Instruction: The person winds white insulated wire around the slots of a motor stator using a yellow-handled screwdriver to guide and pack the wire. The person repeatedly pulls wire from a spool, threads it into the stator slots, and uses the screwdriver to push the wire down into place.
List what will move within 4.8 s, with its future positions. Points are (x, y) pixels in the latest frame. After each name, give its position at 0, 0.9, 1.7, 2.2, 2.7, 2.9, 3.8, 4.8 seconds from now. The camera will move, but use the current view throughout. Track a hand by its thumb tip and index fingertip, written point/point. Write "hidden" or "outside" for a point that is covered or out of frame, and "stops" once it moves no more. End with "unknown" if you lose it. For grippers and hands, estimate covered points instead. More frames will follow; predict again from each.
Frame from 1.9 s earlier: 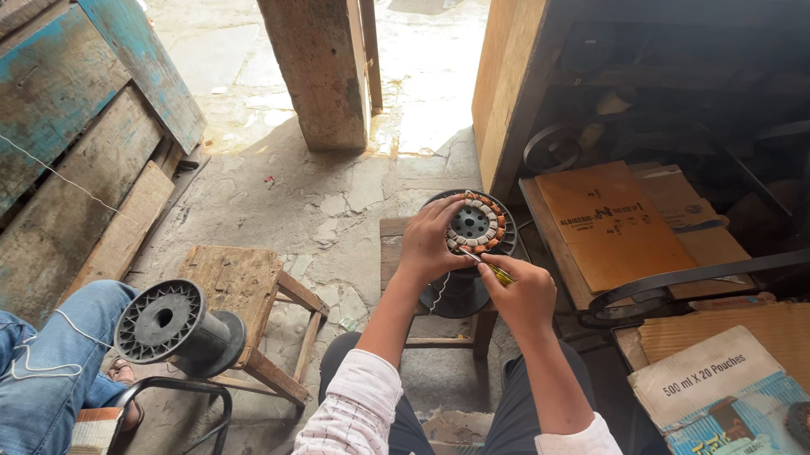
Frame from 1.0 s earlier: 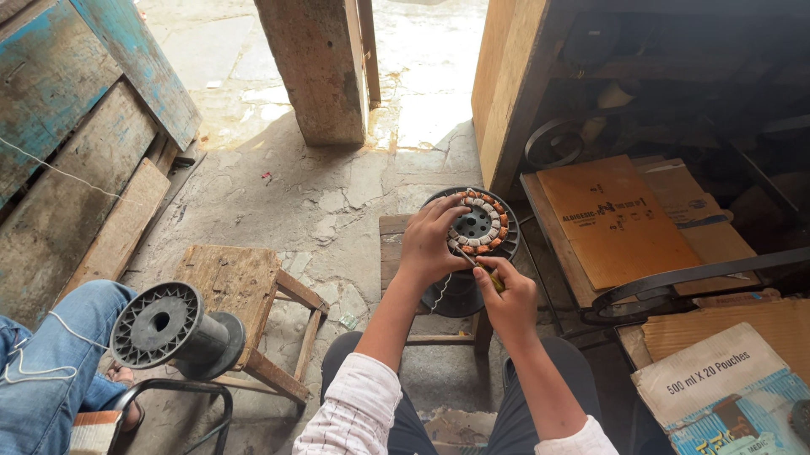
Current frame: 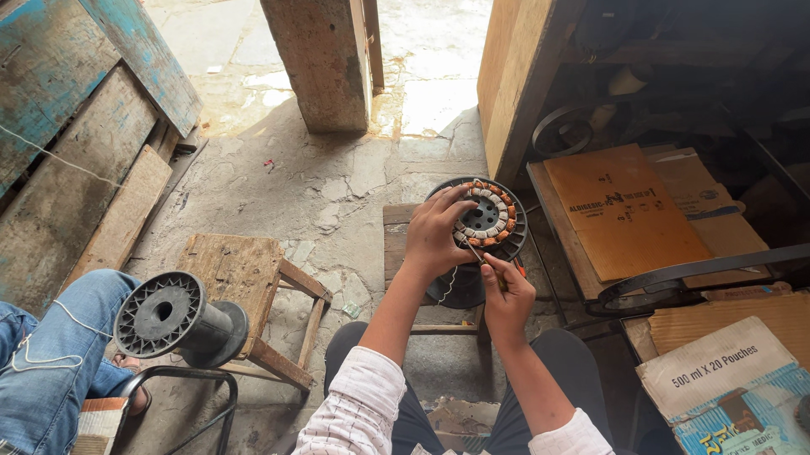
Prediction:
yellow-handled screwdriver: (490, 269) (458, 318) (511, 269) hidden hidden hidden (488, 259) (480, 265)
white insulated wire: (451, 283) (453, 275) (460, 262) (610, 333) (505, 323) (485, 321) (469, 276) (469, 278)
left hand: (482, 253)/(474, 207) (488, 255)/(473, 201) (484, 257)/(470, 204) (483, 256)/(470, 204) (486, 258)/(471, 205) (484, 259)/(470, 205) (480, 255)/(435, 187) (473, 252)/(437, 192)
right hand: (483, 266)/(485, 255) (453, 322)/(450, 310) (502, 267)/(508, 253) (770, 400)/(746, 433) unknown

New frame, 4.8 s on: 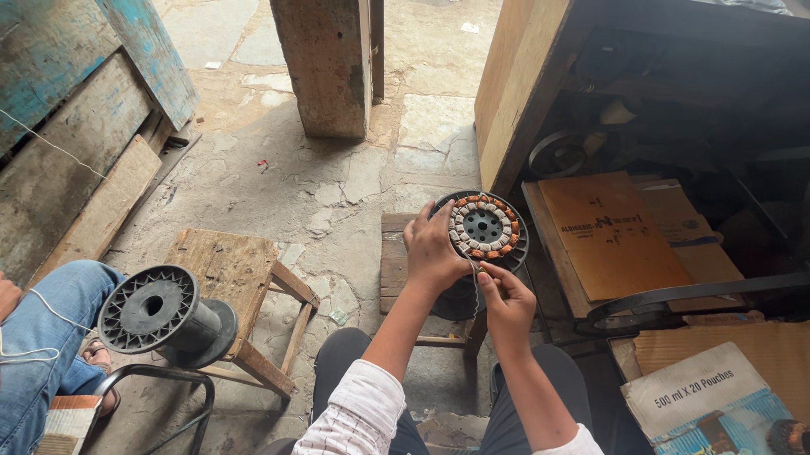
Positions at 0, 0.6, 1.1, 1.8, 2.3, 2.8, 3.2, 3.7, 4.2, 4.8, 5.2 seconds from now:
yellow-handled screwdriver: (487, 276) (521, 284) (559, 295) (494, 275) (494, 270) (483, 287) (493, 283) (506, 277) (496, 271) (496, 275) (491, 271)
white insulated wire: (476, 288) (431, 332) (497, 326) (464, 283) (464, 284) (462, 265) (449, 344) (497, 292) (481, 290) (480, 292) (480, 285)
left hand: (480, 263)/(449, 202) (494, 273)/(451, 203) (494, 275)/(450, 204) (479, 265)/(447, 202) (483, 262)/(448, 200) (492, 267)/(450, 200) (495, 271)/(452, 203) (490, 270)/(451, 204) (484, 264)/(451, 203) (487, 264)/(452, 202) (480, 262)/(452, 202)
right hand: (480, 276)/(482, 265) outside/(403, 432) (568, 304)/(577, 290) (485, 271)/(490, 259) (485, 268)/(490, 257) (472, 289)/(474, 276) (451, 449)/(453, 440) (499, 281)/(505, 267) (488, 270)/(491, 260) stops

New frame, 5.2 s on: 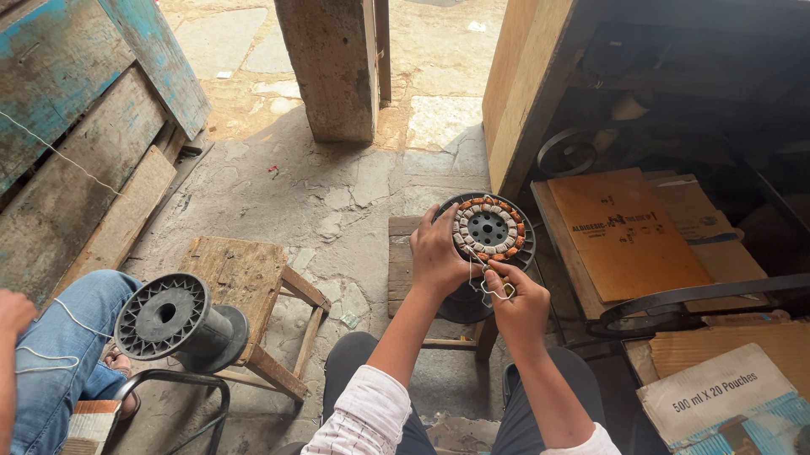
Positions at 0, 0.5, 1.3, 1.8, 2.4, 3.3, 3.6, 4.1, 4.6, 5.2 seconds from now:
yellow-handled screwdriver: (495, 276) (446, 337) (581, 395) (623, 344) (601, 318) (575, 287) (500, 277) stops
white insulated wire: (485, 289) (456, 289) (506, 356) (538, 323) (627, 356) (491, 307) (491, 307) (479, 288) (483, 283) (482, 293)
left hand: (485, 266)/(455, 206) (501, 275)/(456, 206) (500, 278)/(455, 209) (501, 276)/(456, 208) (501, 273)/(459, 207) (502, 274)/(460, 208) (491, 265)/(456, 205) stops
right hand: (488, 272)/(491, 262) (443, 341)/(442, 326) (594, 387)/(579, 371) (620, 344)/(632, 331) outside (571, 302)/(575, 279) (498, 282)/(497, 266) (496, 273)/(498, 262) (494, 274)/(497, 265) (497, 278)/(499, 269)

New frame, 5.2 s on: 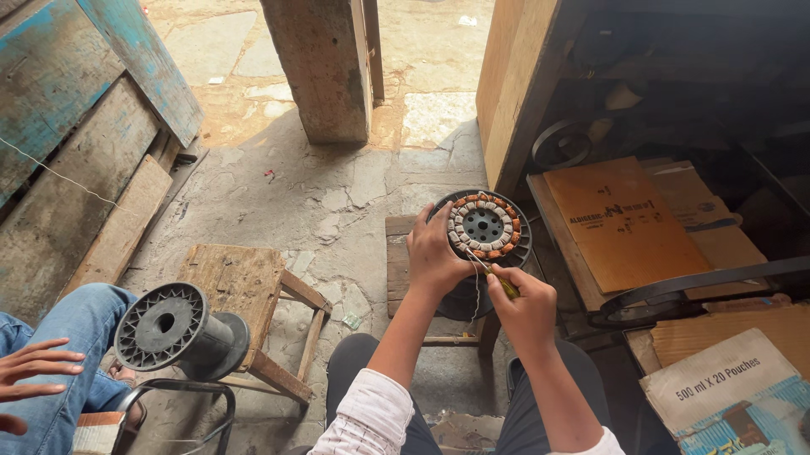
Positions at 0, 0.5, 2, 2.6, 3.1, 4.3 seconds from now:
yellow-handled screwdriver: (499, 278) (496, 277) (494, 279) (490, 279) (485, 302) outside
white insulated wire: (477, 291) (482, 297) (477, 298) (457, 305) (454, 361) outside
left hand: (487, 266)/(448, 204) (485, 264)/(447, 202) (484, 264)/(448, 205) (456, 296)/(435, 232) (390, 438)/(392, 390) (392, 428)/(386, 391)
right hand: (491, 275)/(494, 266) (487, 275)/(490, 267) (485, 275)/(488, 266) (483, 279)/(487, 274) (474, 299)/(481, 291) outside

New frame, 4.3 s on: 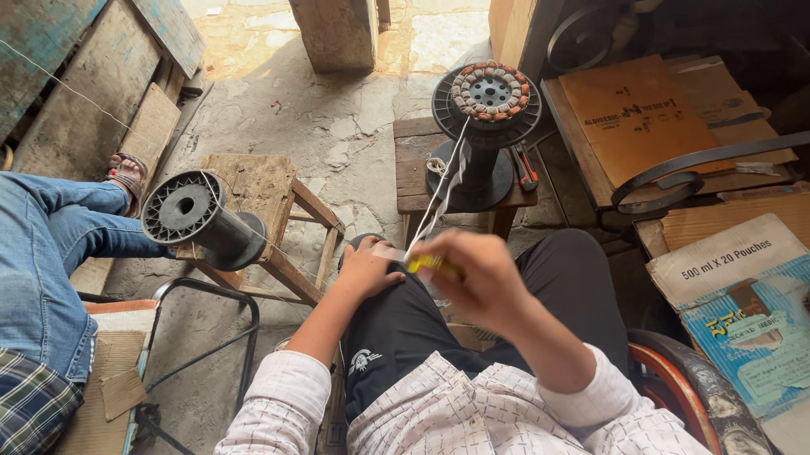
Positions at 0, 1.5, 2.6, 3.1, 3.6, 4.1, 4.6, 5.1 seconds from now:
yellow-handled screwdriver: (418, 260) (400, 362) (491, 127) (495, 131) (489, 134) (488, 133) (486, 137) (475, 138)
white insulated wire: (440, 190) (434, 213) (433, 238) (433, 238) (433, 238) (433, 238) (433, 238) (417, 238)
left hand: (405, 280)/(399, 252) (454, 259)/(460, 281) (432, 291)/(417, 271) (428, 289)/(413, 277) (427, 293)/(414, 277) stops
right hand: (423, 274)/(419, 259) (410, 369)/(405, 357) (481, 121)/(485, 117) (486, 124)/(490, 123) (481, 123)/(484, 124) (482, 125)/(486, 124) (476, 124)/(479, 125) (466, 126)/(469, 126)

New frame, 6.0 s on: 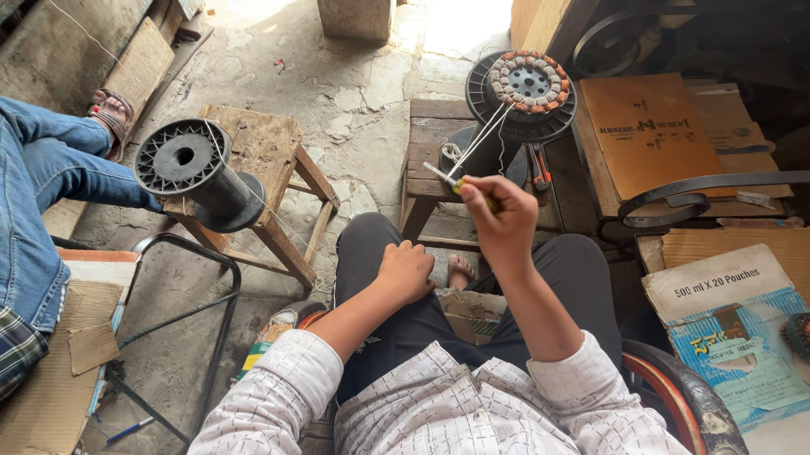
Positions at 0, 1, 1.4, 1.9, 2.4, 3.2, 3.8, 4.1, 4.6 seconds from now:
yellow-handled screwdriver: (459, 187) (426, 367) (530, 266) (618, 180) (547, 115) (530, 120) (533, 123) (531, 122) (521, 132)
white insulated wire: (481, 139) (472, 231) (649, 200) (575, 159) (575, 159) (530, 192) (519, 214) (522, 213) (510, 106)
right hand: (466, 187)/(464, 182) (445, 364)/(451, 352) outside/(798, 298) (608, 178)/(624, 173) (542, 111)/(548, 110) (538, 113)/(541, 117) (534, 113)/(537, 116) (529, 111)/(532, 116) (525, 127)/(521, 130)

